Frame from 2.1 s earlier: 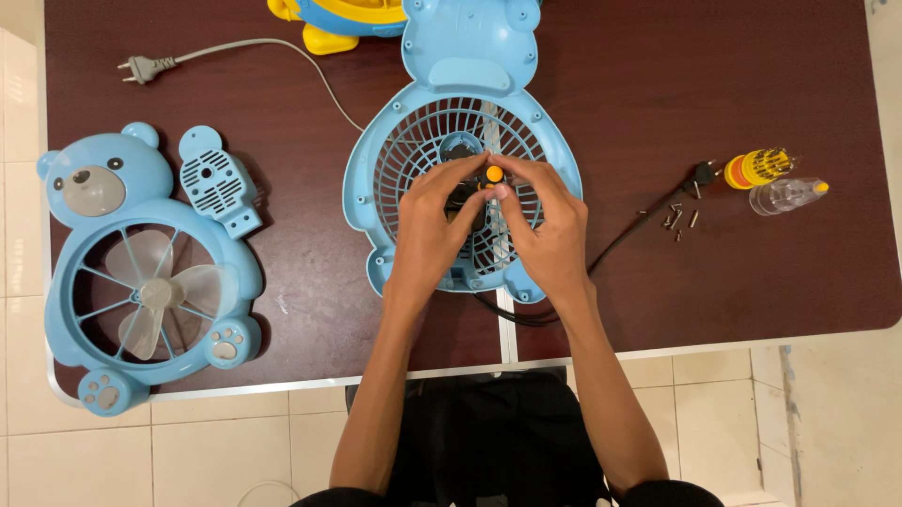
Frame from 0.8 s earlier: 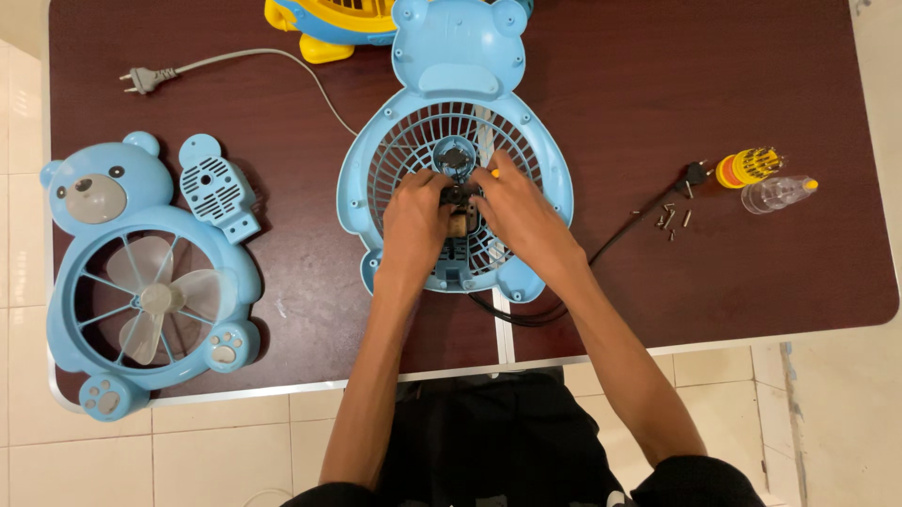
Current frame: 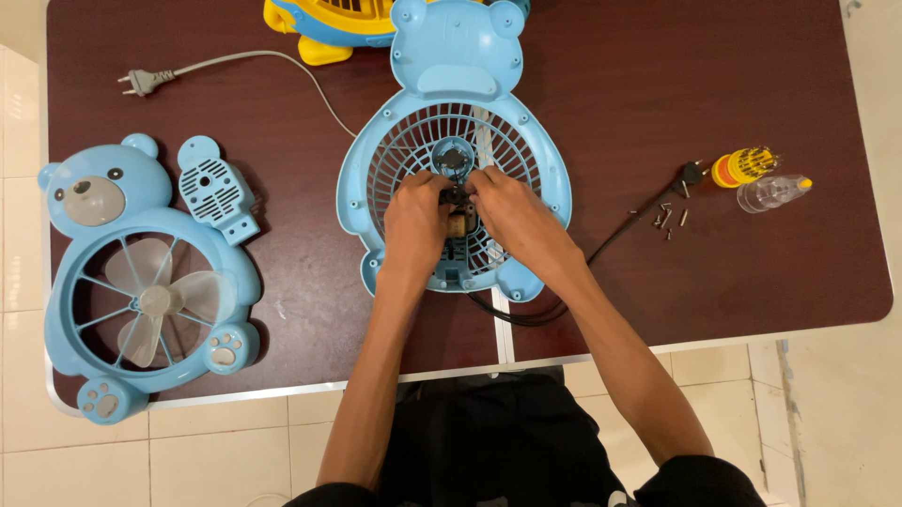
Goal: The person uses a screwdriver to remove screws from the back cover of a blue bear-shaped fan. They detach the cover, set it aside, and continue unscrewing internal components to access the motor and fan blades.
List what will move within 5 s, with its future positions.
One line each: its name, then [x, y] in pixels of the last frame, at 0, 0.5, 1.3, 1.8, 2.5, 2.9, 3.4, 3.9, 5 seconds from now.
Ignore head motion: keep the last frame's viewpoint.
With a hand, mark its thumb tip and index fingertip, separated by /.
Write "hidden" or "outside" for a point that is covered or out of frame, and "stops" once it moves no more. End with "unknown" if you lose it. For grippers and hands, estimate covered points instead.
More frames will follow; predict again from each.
right hand: [475, 199]/[475, 194] [471, 200]/[478, 189] [471, 205]/[471, 195] [469, 204]/[469, 191] [463, 207]/[471, 188] [471, 202]/[464, 186] [463, 189]/[478, 189] [469, 201]/[460, 180] [468, 196]/[472, 185]

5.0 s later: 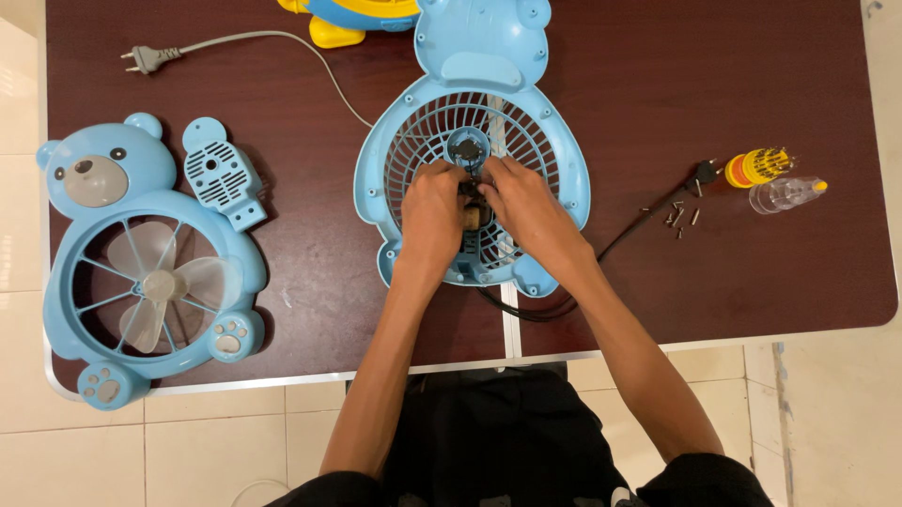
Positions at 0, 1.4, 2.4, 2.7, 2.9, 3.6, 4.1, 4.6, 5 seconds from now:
black screwdriver with orange cap: hidden hidden hidden hidden hidden hidden [594, 171] [737, 207] [744, 229]
long silver screw: hidden hidden hidden hidden hidden [493, 173] [545, 135] [695, 155] [708, 204]
left hand: [458, 197]/[465, 181] [460, 196]/[465, 183] [454, 196]/[463, 179] [459, 194]/[464, 179] [456, 198]/[463, 181] [455, 197]/[464, 175] [472, 203]/[467, 170] [615, 194]/[621, 174] [686, 211]/[695, 201]
right hand: [483, 188]/[488, 176] [479, 191]/[489, 173] [483, 186]/[486, 176] [484, 191]/[476, 174] [489, 180]/[485, 166] [484, 177]/[483, 166] [551, 141]/[562, 133] [697, 163]/[712, 156] [713, 211]/[723, 204]

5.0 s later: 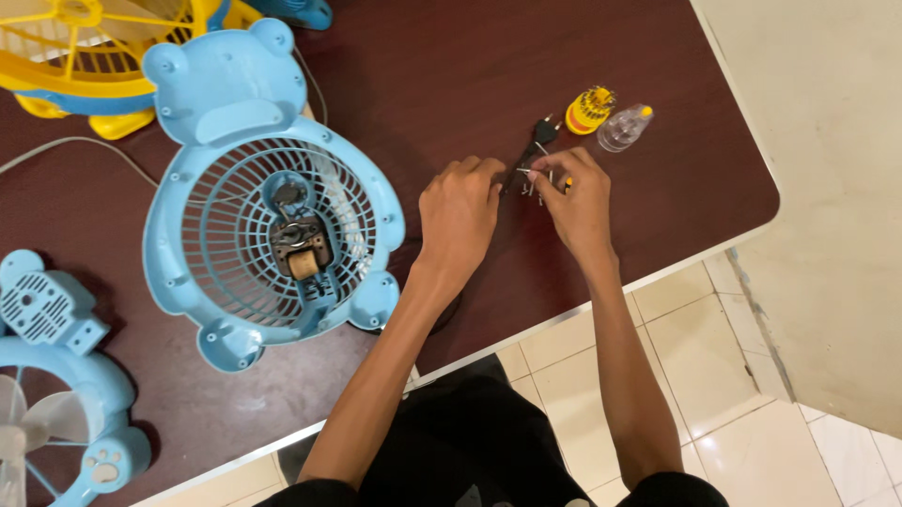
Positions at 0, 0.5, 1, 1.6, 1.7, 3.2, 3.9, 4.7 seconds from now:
black screwdriver with orange cap: [564, 183] [569, 182] [500, 174] [295, 207] [263, 216] [233, 232] stops
left hand: [495, 187]/[498, 176] [511, 188]/[514, 176] [432, 172]/[435, 160] [238, 250]/[229, 227] [228, 256]/[219, 233] [224, 260]/[220, 243] [217, 257]/[215, 241] [217, 258]/[214, 242]
right hand: [532, 175]/[537, 166] [543, 172]/[544, 165] [460, 156]/[457, 142] [273, 198]/[262, 181] [238, 211]/[237, 200] [208, 234]/[204, 217] stops

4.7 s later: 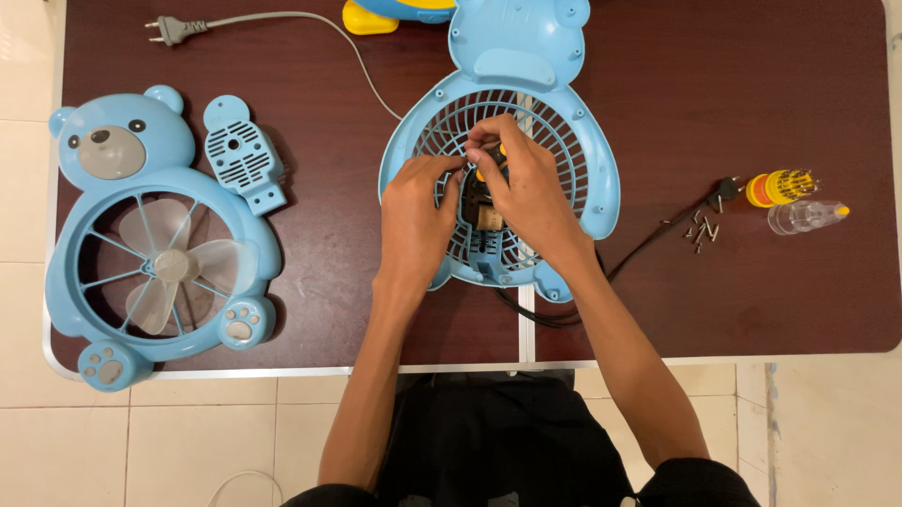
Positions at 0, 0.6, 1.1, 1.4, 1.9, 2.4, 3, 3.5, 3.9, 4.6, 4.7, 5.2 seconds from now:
black screwdriver with orange cap: [492, 162] [492, 160] [475, 155] [480, 153] [479, 164] [482, 167] [487, 164] [499, 161] stops
left hand: [458, 175]/[461, 160] [445, 173]/[464, 139] [471, 163]/[480, 133] [482, 167]/[487, 124] [487, 171]/[482, 143] [497, 175]/[505, 133] [497, 173]/[504, 139] [497, 172]/[509, 139] [498, 170]/[503, 140] [501, 175]/[499, 149] [497, 175]/[497, 145] [501, 172]/[508, 141]
right hand: [467, 153]/[474, 139] [463, 166]/[473, 114] [462, 178]/[478, 100] [476, 175]/[485, 155] [481, 185]/[480, 153] [481, 188]/[489, 138] [490, 185]/[486, 153] [490, 184]/[496, 147] [495, 185]/[500, 155] [495, 185]/[499, 151] [494, 186]/[497, 157] [496, 187]/[492, 160]

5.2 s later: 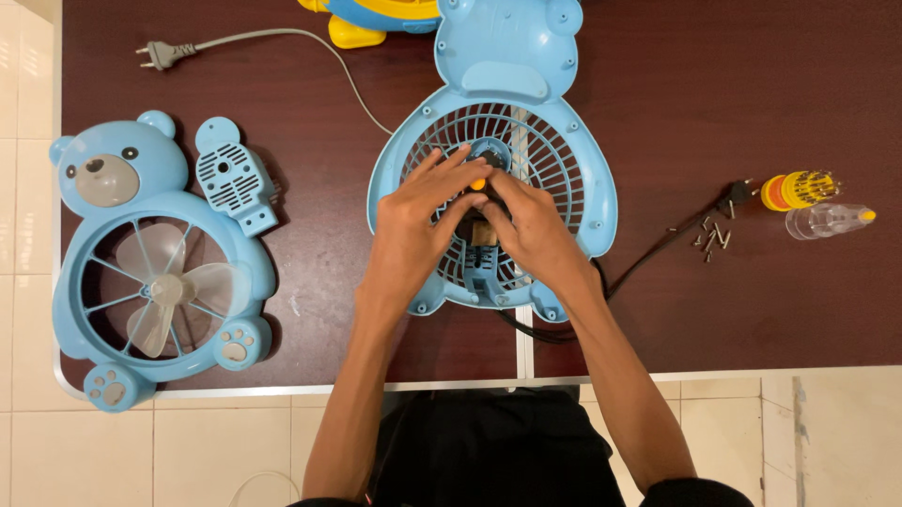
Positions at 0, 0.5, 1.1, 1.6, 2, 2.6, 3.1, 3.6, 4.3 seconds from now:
left hand: [480, 195]/[486, 164] [494, 208]/[452, 188] [500, 199]/[476, 173] [493, 201]/[478, 182] [476, 195]/[483, 161] [494, 204]/[492, 158] [497, 197]/[474, 169] [485, 195]/[479, 166] [491, 190]/[484, 167]
right hand: [481, 207]/[476, 179] [474, 213]/[472, 167] [474, 206]/[483, 140] [470, 216]/[479, 139] [467, 205]/[477, 141] [471, 201]/[482, 143] [470, 209]/[476, 149] [465, 201]/[471, 154] [464, 201]/[476, 159]

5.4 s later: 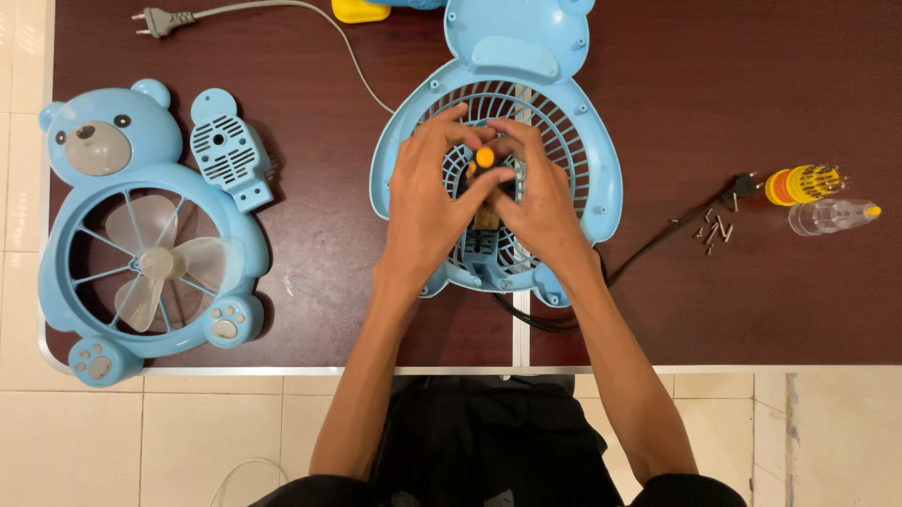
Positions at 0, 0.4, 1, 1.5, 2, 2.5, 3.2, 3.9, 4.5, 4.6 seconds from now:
black screwdriver with orange cap: [483, 161] [485, 159] [491, 170] [490, 168] [497, 159] [519, 142] [519, 141] [525, 141] [518, 147] [517, 147]
left hand: [508, 173]/[479, 142] [496, 175]/[484, 143] [509, 185]/[481, 152] [506, 183]/[484, 146] [500, 174]/[486, 142] [464, 193]/[470, 169] [471, 180]/[466, 175] [467, 177]/[457, 173] [458, 182]/[468, 172] [458, 185]/[469, 171]
right hand: [479, 182]/[495, 121] [477, 185]/[490, 117] [483, 189]/[493, 119] [484, 186]/[490, 119] [480, 184]/[489, 120] [492, 156]/[513, 109] [493, 157]/[512, 110] [497, 157]/[517, 111] [494, 164]/[507, 119] [493, 164]/[507, 119]

